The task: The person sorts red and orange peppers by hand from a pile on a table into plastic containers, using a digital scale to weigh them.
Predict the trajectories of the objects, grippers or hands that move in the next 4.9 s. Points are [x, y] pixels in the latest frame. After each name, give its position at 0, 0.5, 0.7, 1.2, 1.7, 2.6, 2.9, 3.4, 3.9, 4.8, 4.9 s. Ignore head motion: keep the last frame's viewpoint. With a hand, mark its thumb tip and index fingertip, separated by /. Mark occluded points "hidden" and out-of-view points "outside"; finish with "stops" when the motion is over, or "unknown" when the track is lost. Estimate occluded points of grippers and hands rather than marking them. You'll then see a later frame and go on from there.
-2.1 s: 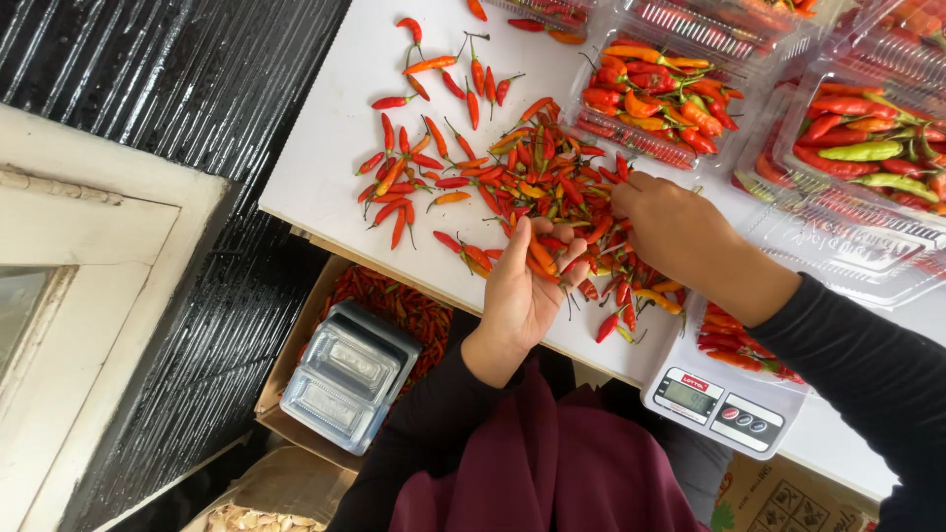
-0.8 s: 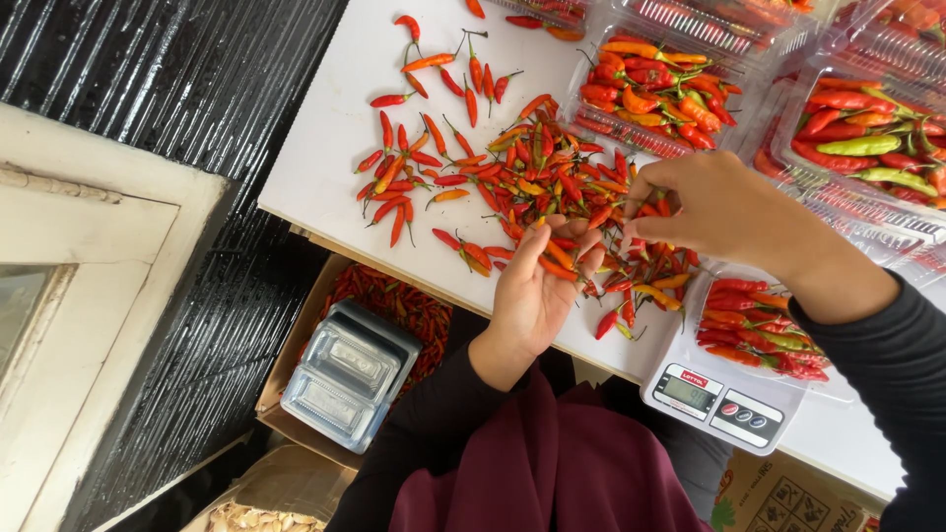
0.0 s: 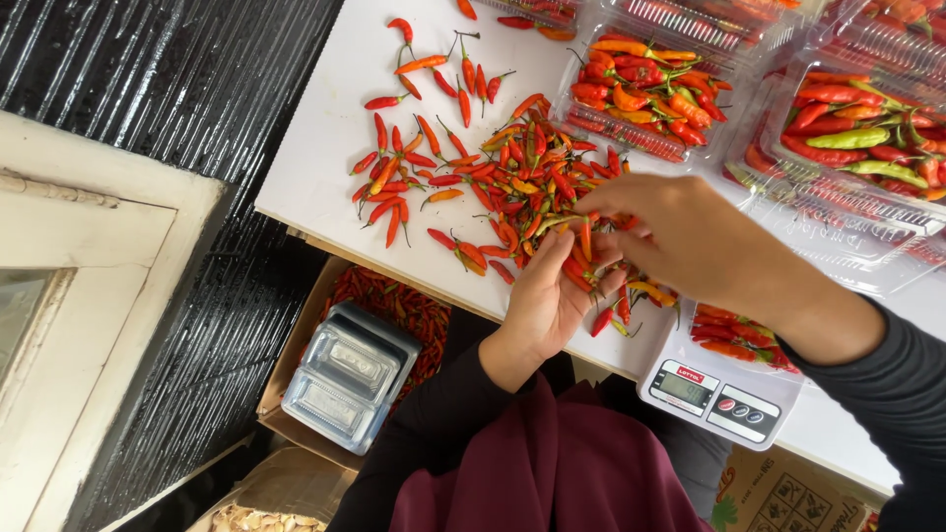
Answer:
handful of red and orange peppers: [579, 259] [538, 248] [530, 245] [531, 246] [560, 262] [426, 255] [419, 256] [409, 260] [396, 267] [375, 262] [391, 270]
long orange pepper: hidden hidden hidden hidden hidden [427, 260] [422, 262] [412, 263] [398, 270] hidden hidden
left hand: [569, 236]/[585, 226] [539, 236]/[543, 202] [526, 232]/[532, 201] [525, 233]/[534, 210] [540, 226]/[554, 218] [410, 230]/[425, 215] [405, 233]/[418, 218] [395, 238]/[405, 223] [384, 244]/[397, 230] [398, 256]/[397, 246] [422, 264]/[403, 257]
right hand: [616, 236]/[582, 207] [637, 225]/[623, 221] [639, 224]/[623, 217] [631, 225]/[625, 212] [552, 254]/[542, 231] [511, 237]/[496, 239] [517, 226]/[514, 238] [502, 253]/[505, 256] [477, 258]/[475, 237] [472, 244]/[455, 230] [469, 235]/[452, 218]

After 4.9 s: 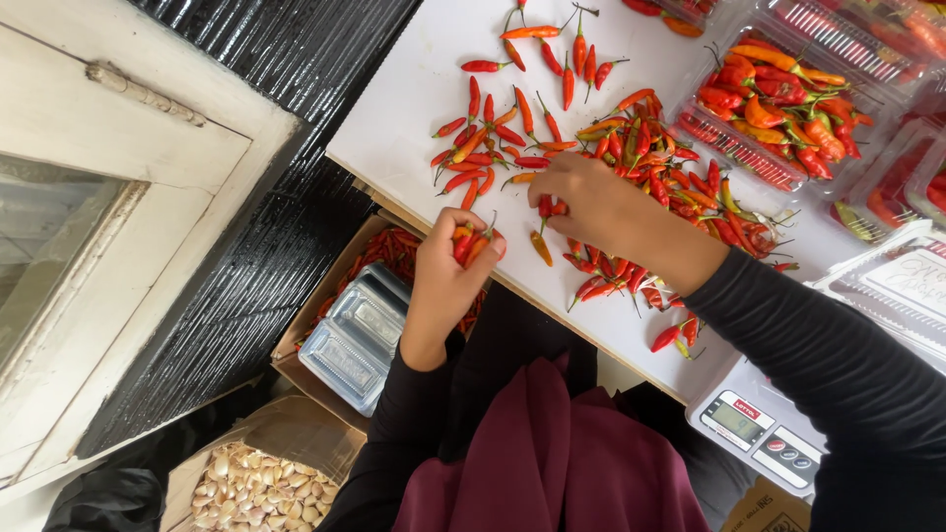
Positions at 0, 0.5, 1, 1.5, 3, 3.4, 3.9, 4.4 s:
handful of red and orange peppers: [469, 244] [498, 242] [704, 313] [925, 391] [845, 370] [841, 376] [882, 393] [910, 416]
left hand: [503, 243]/[482, 232] [508, 248]/[495, 234] [726, 330]/[727, 311] outside [884, 379]/[868, 369] [878, 386]/[867, 378] [929, 413]/[910, 391] outside/[940, 420]
right hand: [547, 221]/[534, 200] [589, 230]/[576, 199] [770, 346]/[766, 301] outside outside outside outside outside

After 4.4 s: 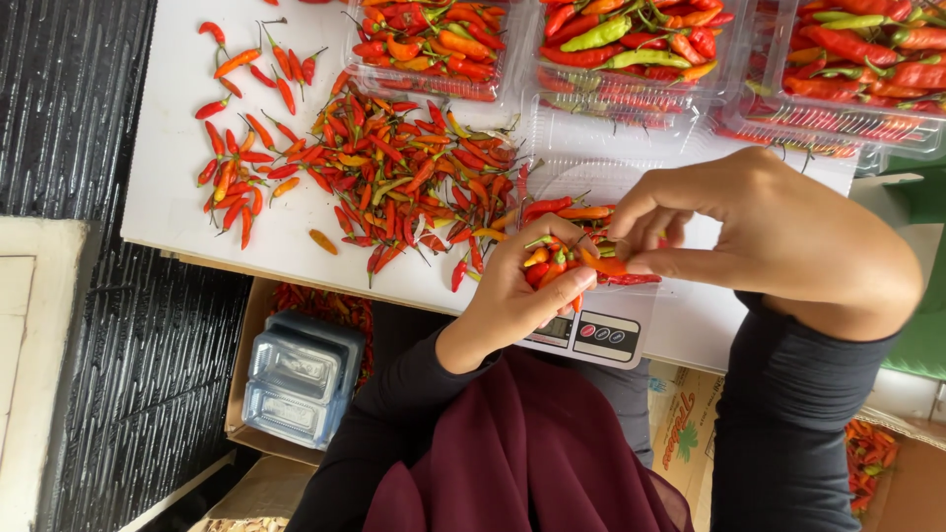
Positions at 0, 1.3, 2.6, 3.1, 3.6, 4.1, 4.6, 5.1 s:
handful of red and orange peppers: [553, 265] [545, 253] [561, 263] [544, 257] [541, 258] [538, 252] stops
left hand: [591, 272]/[585, 256] [574, 259]/[572, 234] [605, 280]/[574, 248] [586, 270]/[570, 254] [583, 272]/[561, 249] [571, 264]/[564, 230] [573, 250]/[562, 225] [558, 240]/[552, 232]
right hand: [630, 271]/[607, 244] [636, 269]/[631, 264] [594, 251]/[595, 251] [697, 243]/[690, 249] [649, 266]/[645, 280] [658, 248]/[661, 249] [569, 265]/[568, 248] [566, 252]/[548, 236]

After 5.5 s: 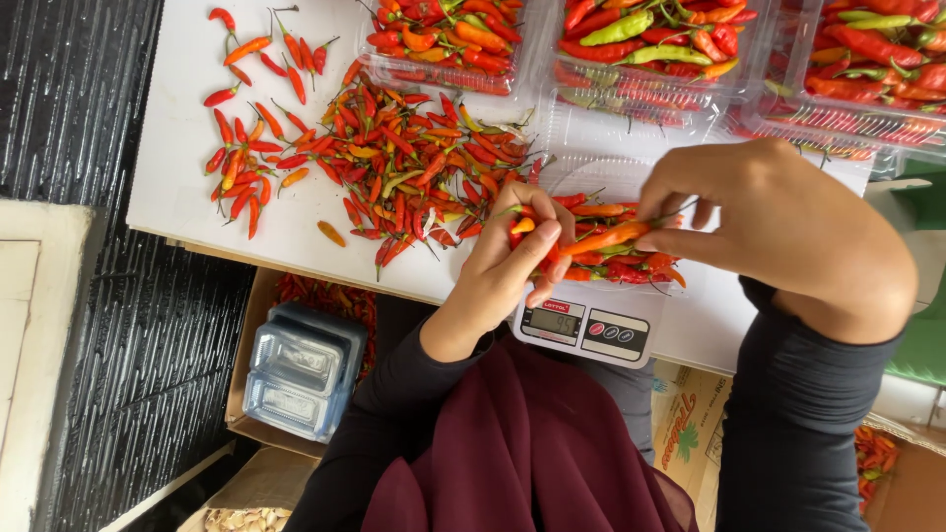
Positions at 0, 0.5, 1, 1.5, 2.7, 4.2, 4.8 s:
handful of red and orange peppers: [532, 236] [505, 229] [504, 229] [527, 229] [537, 231] [524, 228] [537, 234]
long orange pepper: [608, 238] [583, 255] [576, 263] stops
left hand: [555, 227]/[546, 227] [526, 215]/[520, 215] [529, 221]/[523, 218] [545, 247]/[549, 219] [555, 249]/[559, 207] [546, 231]/[546, 211] [560, 244]/[560, 214]
right hand: [654, 231]/[645, 222] [631, 254]/[636, 258] [600, 278]/[613, 270] [653, 262]/[649, 259] [566, 256]/[559, 243] [629, 248]/[624, 253] [584, 234]/[576, 201]

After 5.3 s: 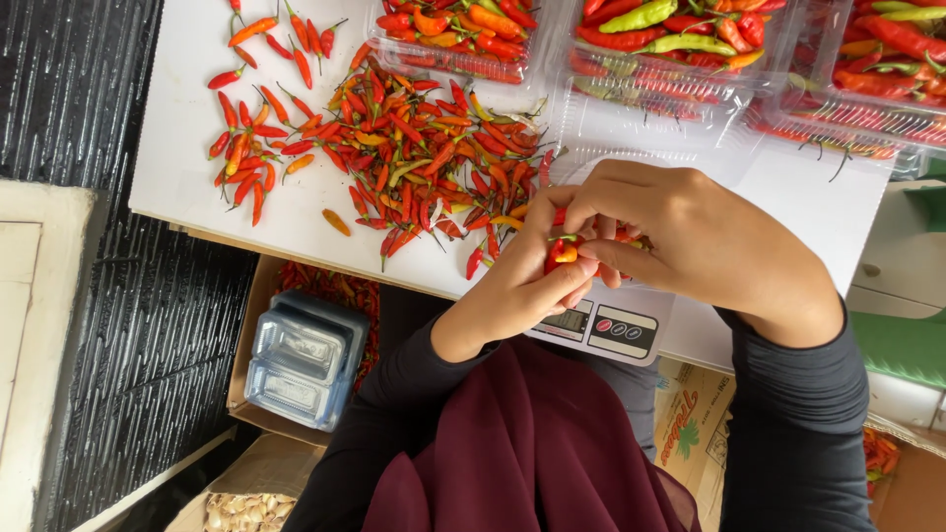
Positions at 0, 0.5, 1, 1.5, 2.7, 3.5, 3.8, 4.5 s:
clear plastic clamshell container of peppers: [624, 239] [624, 239] [624, 239] [624, 239] [606, 243] [582, 234] [599, 61] outside
handful of red and orange peppers: [562, 253] [557, 256] [432, 169] [425, 152] hidden hidden hidden hidden
long orange pepper: [587, 258] [587, 258] [587, 258] [587, 258] [575, 250] [556, 240] [509, 154] outside
left hand: [596, 257]/[595, 220] [592, 263]/[602, 239] [450, 164]/[441, 153] [430, 166]/[428, 137] [545, 269]/[536, 214] [490, 258]/[491, 183] [389, 30]/outside [423, 102]/[427, 52]
right hand: [577, 251]/[577, 243] [601, 240]/[593, 226] [668, 188]/[667, 156] [786, 117]/[822, 73] [687, 268]/[733, 217] [694, 238]/[706, 199] [728, 101]/[702, 51] outside

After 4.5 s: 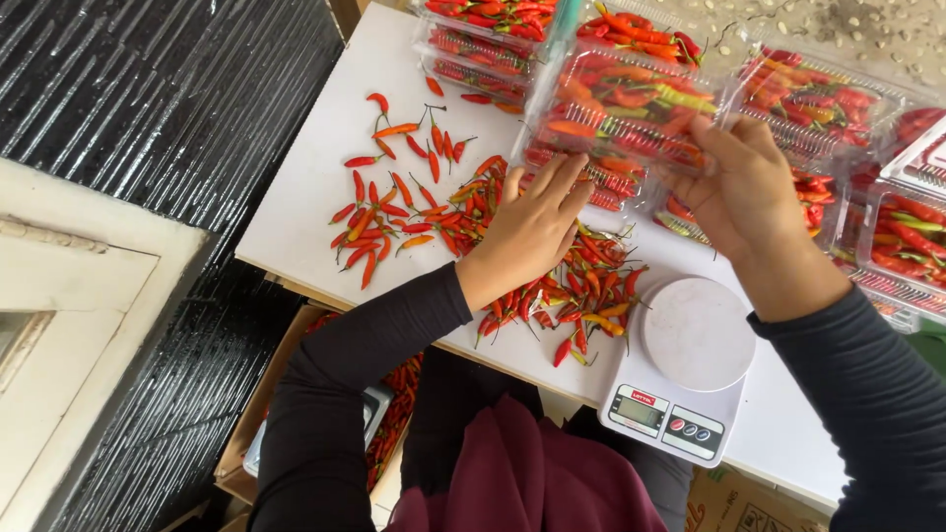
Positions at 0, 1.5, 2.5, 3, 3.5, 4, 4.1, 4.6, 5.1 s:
clear plastic clamshell container of peppers: [628, 106] [589, 121] [596, 124] [597, 128] stops
long orange pepper: [581, 98] [547, 114] [557, 122] stops
left hand: [572, 218]/[589, 186] [579, 214]/[591, 183] [539, 161]/[513, 99] [536, 164]/[524, 112] [545, 176]/[525, 117] [535, 264]/[523, 217] [513, 271]/[502, 224] [524, 209]/[510, 171] [484, 191]/[497, 120]
right hand: [697, 122]/[719, 146] [657, 171]/[670, 125] [674, 173]/[682, 170] [681, 174]/[686, 166] [751, 143]/[761, 91] [707, 302]/[697, 280] [668, 312]/[655, 290] [612, 319]/[603, 293] [531, 283]/[512, 263]

